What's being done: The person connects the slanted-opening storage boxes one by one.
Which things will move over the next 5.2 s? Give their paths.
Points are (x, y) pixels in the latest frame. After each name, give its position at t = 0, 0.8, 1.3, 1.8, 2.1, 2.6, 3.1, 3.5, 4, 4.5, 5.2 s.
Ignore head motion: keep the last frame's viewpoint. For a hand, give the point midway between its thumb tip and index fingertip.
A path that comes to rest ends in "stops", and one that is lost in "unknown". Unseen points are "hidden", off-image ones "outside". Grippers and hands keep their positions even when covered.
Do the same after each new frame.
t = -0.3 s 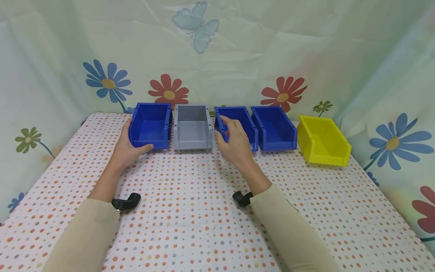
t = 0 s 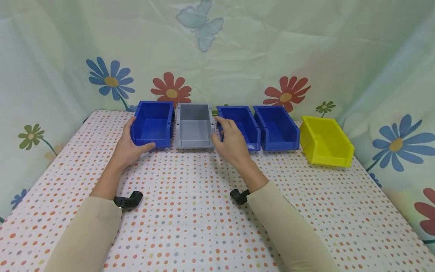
gray plastic storage bin: (195, 126) (194, 126) (194, 125) (194, 119) (194, 114) (193, 116) stops
right hand: (223, 125) (219, 127) (219, 127) (221, 123) (222, 120) (220, 121) (219, 118) (216, 115) (214, 116) (209, 112) (182, 117)

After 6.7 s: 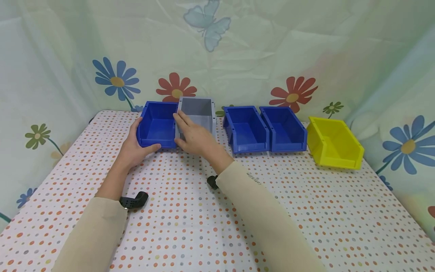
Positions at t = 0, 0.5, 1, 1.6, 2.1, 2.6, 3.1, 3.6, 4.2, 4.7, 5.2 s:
right hand: (183, 126) (184, 128) (185, 133) (185, 132) (190, 128) (207, 124) (225, 119) (242, 118) (255, 120) (259, 120) (269, 127)

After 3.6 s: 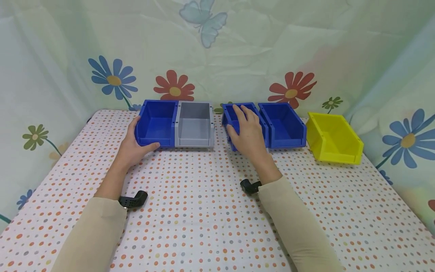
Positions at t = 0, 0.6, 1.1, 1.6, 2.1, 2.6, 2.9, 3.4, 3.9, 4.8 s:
blue plastic storage bin: (245, 125) (244, 126) (241, 126) (240, 125) (240, 125) (240, 120) (241, 116) (238, 113) (235, 114) (233, 115)
right hand: (240, 115) (254, 117) (258, 117) (268, 124) (267, 124) (268, 121) (269, 117) (267, 116) (264, 117) (260, 113)

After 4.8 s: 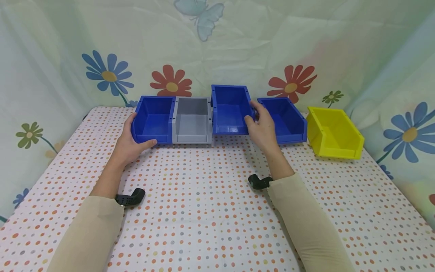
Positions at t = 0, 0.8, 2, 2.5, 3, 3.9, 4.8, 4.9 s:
blue plastic storage bin: (232, 110) (233, 110) (232, 111) (231, 114) (231, 117) stops
right hand: (259, 108) (231, 110) (220, 115) (219, 118) (219, 121) (219, 124) stops

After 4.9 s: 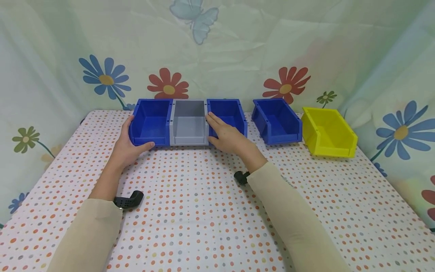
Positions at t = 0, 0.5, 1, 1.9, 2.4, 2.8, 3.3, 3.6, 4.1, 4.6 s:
right hand: (216, 127) (216, 126) (222, 121) (239, 118) (253, 114) (263, 112) (275, 111) (285, 109) (294, 111) (298, 115)

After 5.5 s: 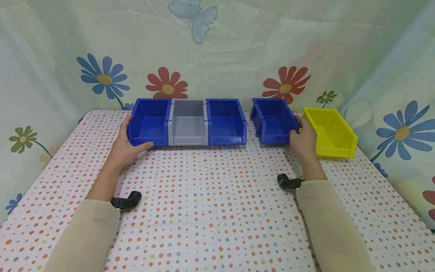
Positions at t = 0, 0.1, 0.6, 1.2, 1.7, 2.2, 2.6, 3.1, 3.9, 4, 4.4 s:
blue plastic storage bin: (275, 121) (275, 121) (273, 121) (274, 120) (273, 116) (272, 114) (270, 112) (268, 109) stops
right hand: (306, 121) (306, 121) (304, 121) (304, 120) (305, 117) (305, 114) (303, 113) (302, 111) (297, 111) (298, 111) (302, 108)

